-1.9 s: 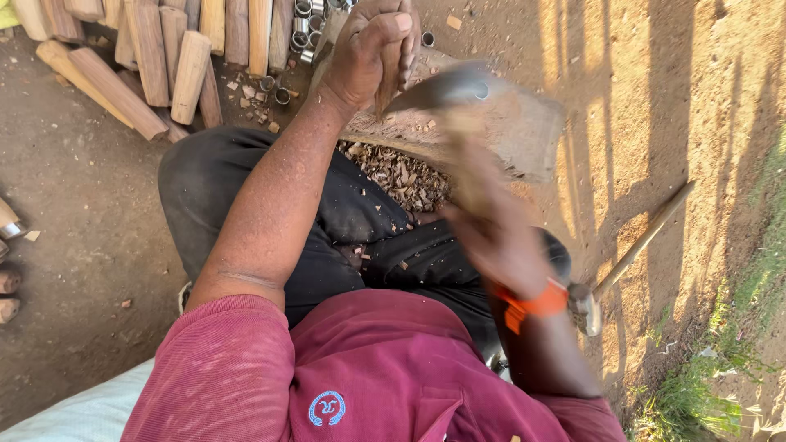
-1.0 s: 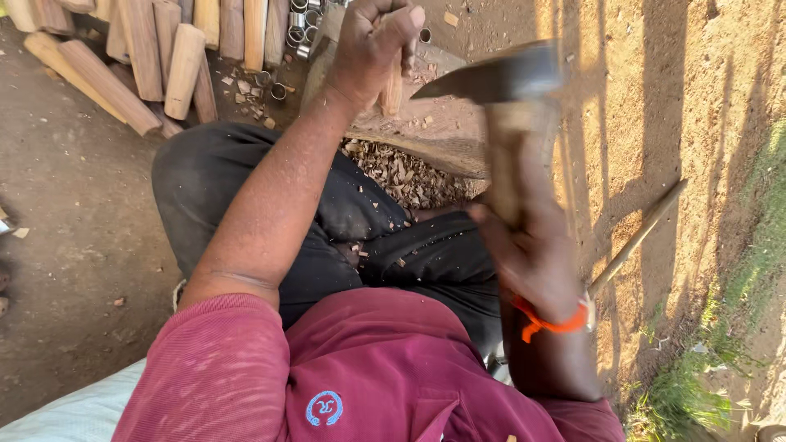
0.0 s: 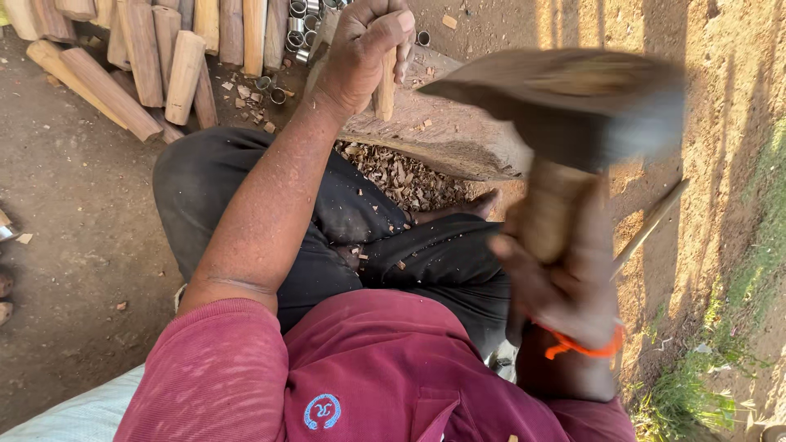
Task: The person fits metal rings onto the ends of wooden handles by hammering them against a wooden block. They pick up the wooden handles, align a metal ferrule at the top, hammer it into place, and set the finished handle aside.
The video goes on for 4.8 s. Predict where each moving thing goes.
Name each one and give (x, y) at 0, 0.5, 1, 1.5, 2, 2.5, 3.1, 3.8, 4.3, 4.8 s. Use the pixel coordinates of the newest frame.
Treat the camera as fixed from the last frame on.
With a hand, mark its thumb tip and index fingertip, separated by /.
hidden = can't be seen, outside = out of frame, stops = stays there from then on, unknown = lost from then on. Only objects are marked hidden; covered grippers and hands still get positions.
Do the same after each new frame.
short wooden handle: (387, 74) (386, 68) (384, 66) (387, 74) (383, 69) (388, 65) (384, 70) (392, 83) (383, 71) (407, 68)
adze hammer with wooden shaft: (550, 221) (508, 192) (470, 186) (452, 188) (455, 182) (534, 199) (607, 212) (457, 183) (445, 185) (512, 216)
left hand: (404, 24)/(404, 35) (403, 18)/(400, 33) (407, 8)/(398, 25) (416, 22)/(401, 45) (410, 21)/(405, 33) (409, 14)/(407, 35) (405, 22)/(403, 37) (432, 35)/(411, 53) (403, 22)/(401, 39) (439, 52)/(417, 2)
right hand: (475, 231)/(535, 155) (468, 226)/(521, 153) (452, 204)/(483, 125) (448, 202)/(470, 126) (443, 195)/(451, 122) (487, 224)/(539, 149) (534, 230)/(632, 149) (451, 201)/(462, 141) (440, 205)/(453, 130) (488, 214)/(545, 152)

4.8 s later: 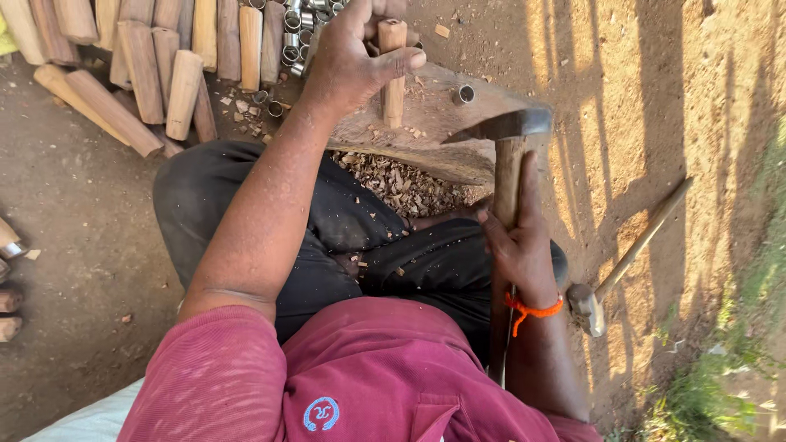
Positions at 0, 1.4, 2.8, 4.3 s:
adze hammer with wooden shaft: (506, 215) (461, 191) (516, 207) (487, 196)
left hand: (422, 59)/(399, 14) (399, 42)/(404, 59) (400, 43)/(399, 58) (414, 34)/(412, 36)
right hand: (482, 214)/(534, 150) (452, 208)/(479, 125) (478, 239)/(543, 160) (460, 212)/(495, 131)

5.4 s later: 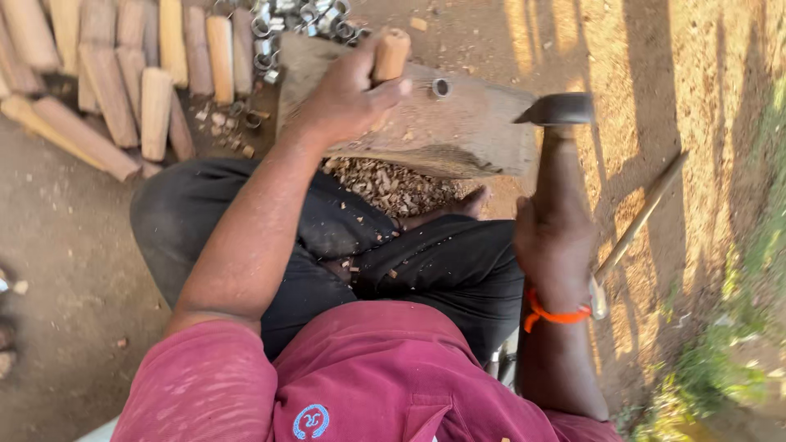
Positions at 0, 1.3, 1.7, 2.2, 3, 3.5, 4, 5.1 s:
short wooden handle: (388, 74) (443, 45) (449, 55) (451, 53) (446, 64) (447, 56) (440, 41) (393, 258)
adze hammer with wooden shaft: (555, 203) (494, 227) (744, 286) (641, 199) (589, 198) (782, 203) (527, 229) (513, 250)
shiny metal ferrule ring: (440, 88) hidden hidden hidden hidden hidden hidden (355, 280)
left hand: (413, 85)/(391, 32) (451, 74)/(449, 33) (454, 86)/(446, 48) (453, 82)/(446, 41) (448, 90)/(440, 57) (448, 88)/(438, 50) (450, 74)/(442, 39) (413, 284)/(412, 252)
right hand: (531, 208)/(562, 144) (463, 221)/(493, 161) (628, 203)/(655, 162) (579, 189)/(619, 108) (549, 188)/(590, 102) (586, 201)/(638, 125) (494, 221)/(530, 148) (407, 256)/(414, 232)

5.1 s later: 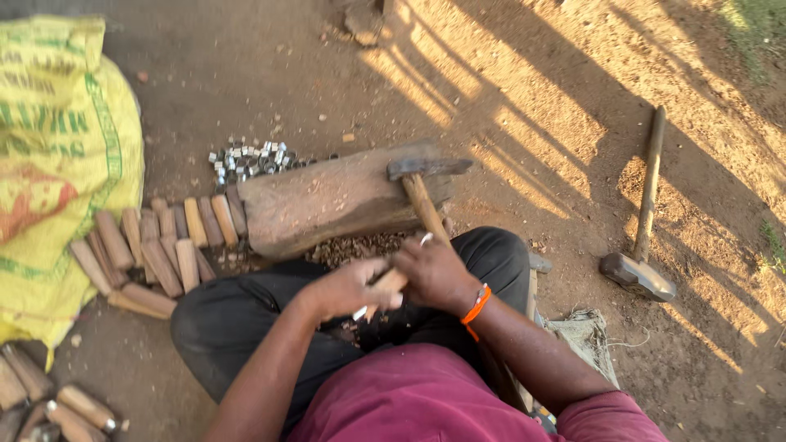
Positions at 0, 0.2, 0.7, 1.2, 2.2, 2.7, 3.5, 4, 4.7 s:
short wooden handle: (386, 289) (385, 278) (386, 282) (378, 287) (348, 288) (352, 287) (353, 280) (359, 258) (367, 243)
shiny metal ferrule ring: (360, 314) hidden hidden hidden (317, 290) (323, 292) (322, 279) (330, 243) (343, 226)
left hand: (402, 301)/(404, 280) (375, 294)/(366, 273) (369, 289)/(371, 273) (356, 293)/(361, 270) (318, 297)/(316, 281) (329, 299)/(320, 284) (331, 284)/(319, 266) (344, 246)/(336, 243) (380, 246)/(374, 231)
right hand: (402, 285)/(394, 263) (406, 282)/(407, 269) (412, 287)/(403, 273) (406, 294)/(398, 280) (383, 296)/(377, 282) (383, 295)/(374, 272) (376, 291)/(375, 269) (363, 277)/(377, 261) (366, 274)/(378, 246)

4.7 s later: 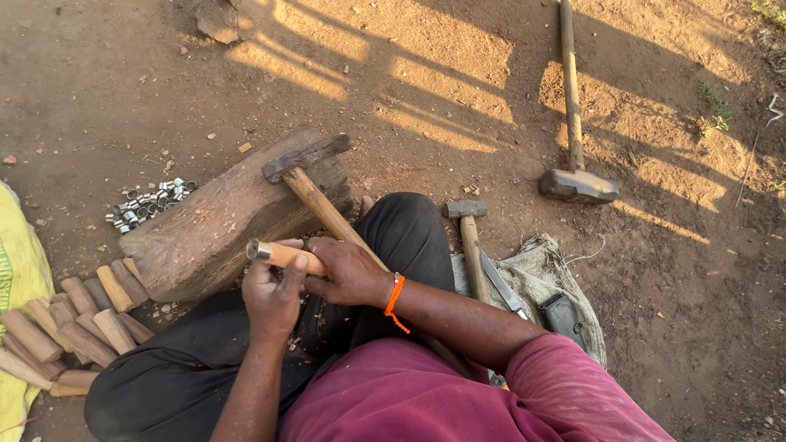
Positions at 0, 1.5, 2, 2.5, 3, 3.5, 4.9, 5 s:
short wooden handle: (290, 258) (248, 212) (238, 210) (281, 223) (304, 228) (290, 232) (288, 233) (285, 240)
adze hammer with wooden shaft: (340, 230) (390, 228) (394, 229) (333, 233) (304, 228) (277, 228) (270, 245) (271, 235)
shiny metal ferrule ring: (258, 250) (240, 198) (217, 193) (249, 203) (276, 214) (267, 218) (268, 220) (264, 227)
left hand: (302, 257)/(294, 243) (262, 216)/(245, 208) (247, 212)/(237, 198) (276, 220)/(287, 209) (302, 219)/(313, 216) (290, 218)/(299, 222) (286, 227)/(297, 230) (283, 226)/(295, 229)
right hand: (301, 289)/(304, 256) (390, 224)/(383, 172) (394, 224)/(387, 170) (358, 240)/(329, 185) (323, 235)/(301, 173) (302, 259)/(260, 197) (295, 260)/(267, 198) (292, 258)/(266, 189)

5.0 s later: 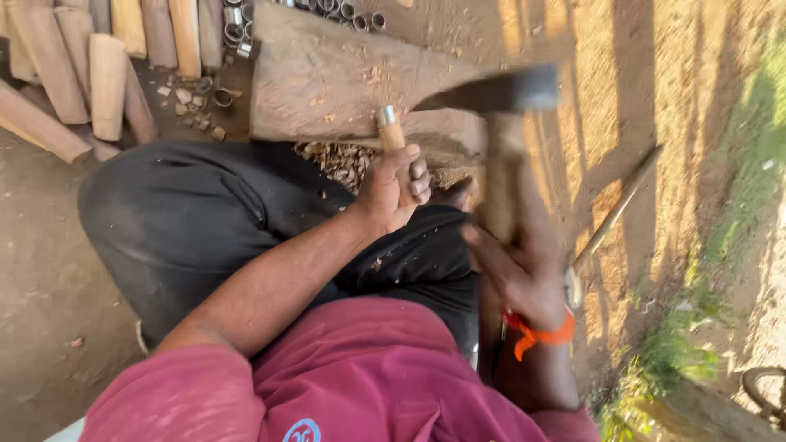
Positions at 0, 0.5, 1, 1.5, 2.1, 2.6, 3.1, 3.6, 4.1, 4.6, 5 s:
adze hammer with wooden shaft: (500, 209) (460, 205) (464, 213) (460, 209) (455, 207) (567, 236) (576, 227) (558, 221) (573, 217) (549, 211) (466, 198)
right hand: (476, 237)/(537, 160) (438, 221)/(476, 145) (440, 231)/(481, 157) (440, 235)/(480, 160) (434, 225)/(475, 155) (485, 250)/(549, 180) (516, 249)/(554, 213) (503, 253)/(597, 187) (506, 241)/(566, 191) (499, 232)/(544, 190) (441, 220)/(487, 143)

